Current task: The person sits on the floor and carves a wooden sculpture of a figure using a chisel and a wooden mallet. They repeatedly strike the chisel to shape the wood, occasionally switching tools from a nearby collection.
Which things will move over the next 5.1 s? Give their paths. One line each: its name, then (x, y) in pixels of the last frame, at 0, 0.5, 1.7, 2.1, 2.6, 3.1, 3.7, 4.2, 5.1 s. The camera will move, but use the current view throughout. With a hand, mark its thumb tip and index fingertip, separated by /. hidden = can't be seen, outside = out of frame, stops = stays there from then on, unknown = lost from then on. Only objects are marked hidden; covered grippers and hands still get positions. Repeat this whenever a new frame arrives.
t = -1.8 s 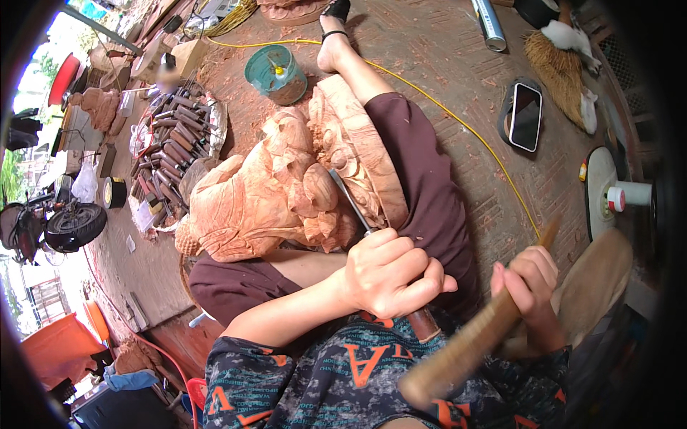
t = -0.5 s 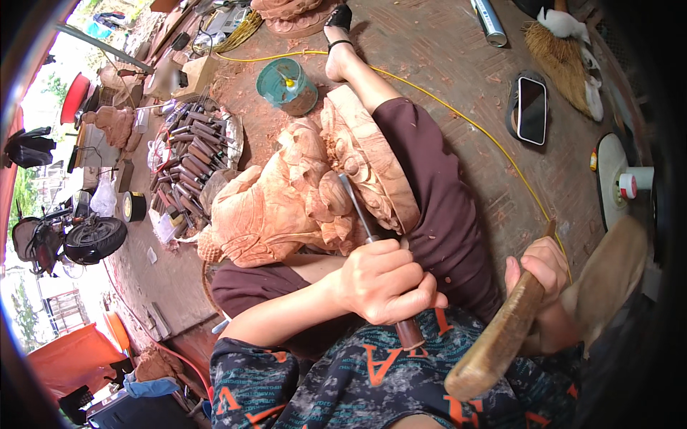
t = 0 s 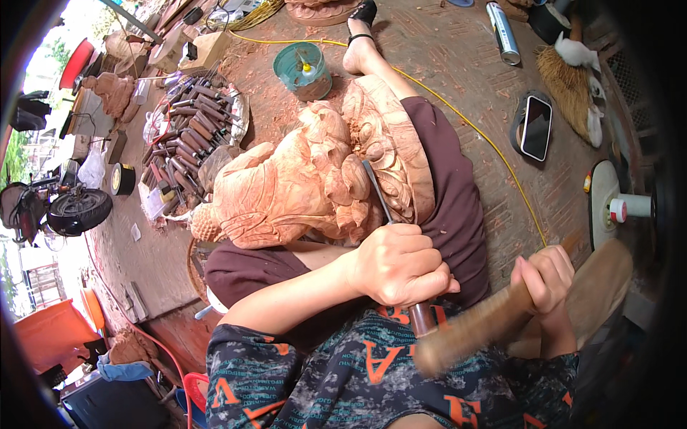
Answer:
flat wooden mallet with holes: (496, 313) (501, 319) (499, 325) (522, 344) (513, 346) (502, 302) (521, 325) (519, 318) (511, 319)
chisel with brown wooden handle: (394, 236) (389, 232) (394, 237) (397, 235) (389, 228) (369, 216) (404, 232) (408, 225) (407, 224)
left hand: (452, 281)/(435, 268) (450, 276)/(432, 262) (459, 278)/(440, 264) (456, 276)/(440, 263) (451, 270)/(435, 256) (450, 284)/(436, 262) (473, 280)/(457, 264) (480, 256)/(461, 243) (479, 258)/(461, 246)
right hand: (521, 262)/(528, 272) (533, 251)/(533, 266) (524, 260)/(530, 273) (529, 272)/(540, 288) (528, 265)/(539, 281) (525, 255)/(535, 250) (511, 269)/(529, 278) (513, 255)/(527, 253) (506, 255)/(523, 256)

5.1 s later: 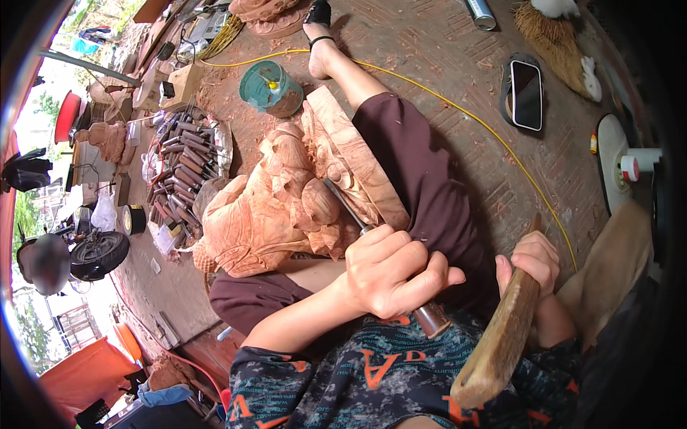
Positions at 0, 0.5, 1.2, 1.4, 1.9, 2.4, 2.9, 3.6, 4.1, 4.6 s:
flat wooden mallet with holes: (509, 325) (485, 293) (461, 187) (453, 191) (446, 195) (449, 189) (482, 189) (473, 190) (449, 92) outside
chisel with brown wooden handle: (376, 241) (368, 242) (296, 149) (286, 162) (278, 187) (150, 147) hidden hidden hidden hidden
chisel with dark wooden handle: hidden hidden hidden hidden hidden hidden hidden (191, 180) (184, 150) (265, 150)
left hand: (461, 268)/(437, 257) (456, 255)/(435, 245) (202, 133)/(244, 89) (199, 168)/(250, 150) (131, 267)/(201, 184) (156, 148)/(146, 139) (196, 164)/(186, 157) (197, 167)/(192, 164) (109, 137)/(128, 77) (197, 122)/(172, 71)
right hand: (502, 253)/(518, 256) (494, 253)/(505, 240) (461, 229)/(471, 201) (456, 232)/(467, 204) (456, 234)/(465, 205) (461, 231)/(469, 203) (484, 233)/(485, 190) (475, 232)/(471, 188) (462, 141)/(457, 86) (347, 42)/(328, 14)

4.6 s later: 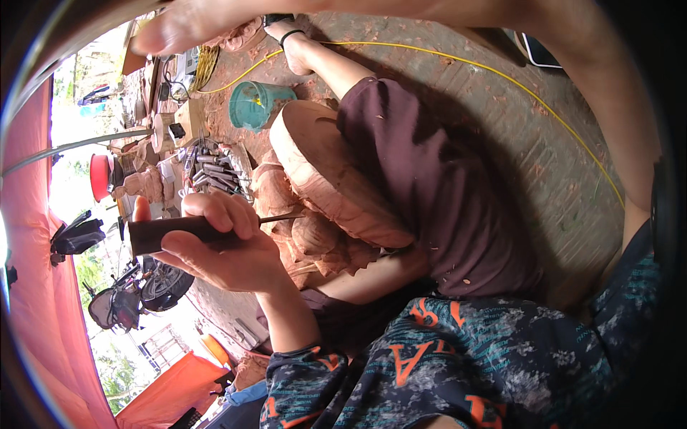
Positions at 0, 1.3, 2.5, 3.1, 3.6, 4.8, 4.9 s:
flat wooden mallet with holes: (97, 21) (128, 66) (98, 35) (199, 59) (234, 66) (320, 88) (308, 42)
chisel with dark wooden handle: (223, 226) (231, 214) (237, 224) (241, 217) (238, 219) (255, 198) (258, 195)
left hand: (153, 250)/(129, 197) (174, 215)/(144, 174) (178, 230)/(144, 184) (194, 216)/(167, 177) (195, 214)/(165, 179) (229, 173)/(188, 150) (233, 167)/(191, 144)
right hand: (246, 86)/(224, 57) (299, 48)/(264, 29) (361, 39)/(305, 14) (340, 63)/(278, 37) (363, 51)/(275, 16) (418, 85)/(354, 38) (407, 76)/(353, 25)

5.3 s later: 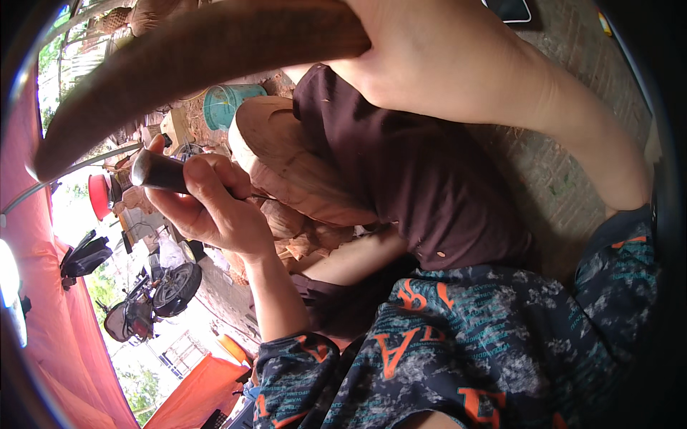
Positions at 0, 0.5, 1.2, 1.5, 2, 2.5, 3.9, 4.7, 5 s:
flat wooden mallet with holes: (220, 48) (257, 84) (246, 71) (264, 89) (274, 117) (237, 82) (423, 148) (461, 135) (465, 135)
chisel with dark wooden handle: (213, 184) (217, 199) (219, 203) (220, 198) (207, 221) (213, 184) (150, 284) hidden hidden
left hand: (191, 156)/(158, 141) (180, 189)/(154, 156) (213, 197)/(186, 164) (208, 179)/(178, 157) (159, 223)/(152, 209) (206, 162)/(182, 138) (123, 316)/(111, 285) (222, 171)/(215, 166) (222, 165)/(211, 165)
right hand: (325, 25)/outside (357, 53)/(278, 21) (364, 101)/(267, 48) (340, 100)/(248, 46) (337, 98)/(235, 39) (364, 92)/(248, 40) (430, 212)/(412, 164) (448, 179)/(444, 128) (450, 179)/(447, 128)

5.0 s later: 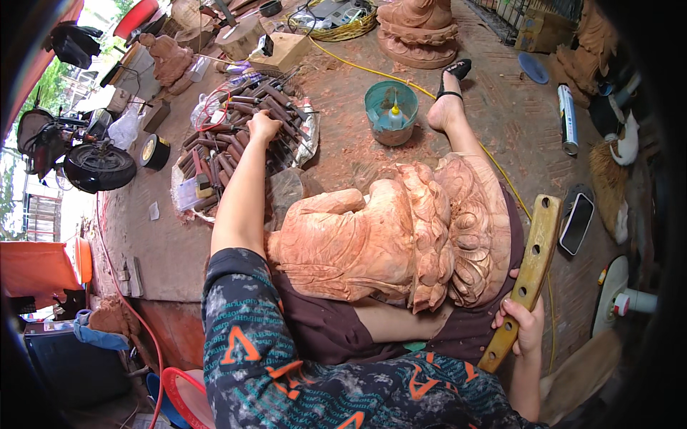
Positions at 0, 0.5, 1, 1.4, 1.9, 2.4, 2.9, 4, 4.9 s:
flat wooden mallet with holes: (526, 284) (528, 284) (528, 286) (522, 286) (527, 291) (502, 403) (513, 393) (517, 403) (517, 394)
chisel with brown handle and steel ferrule: hidden hidden (268, 129) (441, 212) (462, 321) (444, 323) (444, 322) (445, 320) (451, 318)
left hand: (281, 123)/(268, 111) (274, 137)/(267, 134) (248, 122)/(250, 119) (401, 132)/(425, 72) (475, 387)/(482, 384) (466, 385)/(468, 372) (472, 375)/(468, 363) (475, 374)/(472, 363) (482, 368)/(478, 358)
right hand: (507, 301)/(512, 274) (509, 302)/(513, 274) (505, 302)/(505, 272) (505, 301)/(503, 271) (509, 316)/(513, 285) (519, 372)/(528, 369) (535, 361)/(524, 374) (534, 366)/(523, 384) (543, 356)/(536, 370)

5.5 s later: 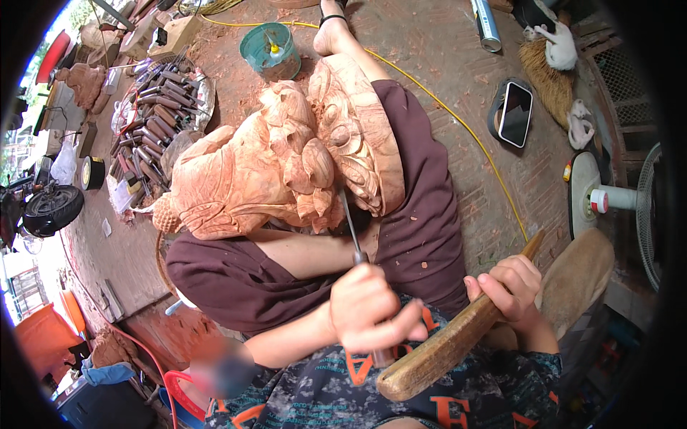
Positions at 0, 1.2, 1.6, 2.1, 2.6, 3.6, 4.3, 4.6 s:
flat wooden mallet with holes: (467, 327) (474, 321) (475, 323) (488, 315) (483, 300) (509, 285) (491, 269) (502, 280)
chisel with brown handle and steel ferrule: (362, 263) (366, 218) (367, 205) (372, 209) (367, 205) (369, 203) (367, 210) (382, 202)
left hand: (425, 328)/(416, 305) (449, 270)/(425, 255) (451, 255)/(430, 242) (456, 252)/(435, 239) (449, 244)/(429, 233) (456, 242)/(435, 236) (464, 259)/(449, 242) (472, 240)/(454, 230)
right hand: (470, 277)/(482, 279) (470, 264)/(488, 260) (470, 263)/(489, 262) (483, 250)/(499, 247) (496, 231)/(511, 231) (503, 207)/(525, 209) (501, 205)/(520, 208) (495, 210)/(519, 209)

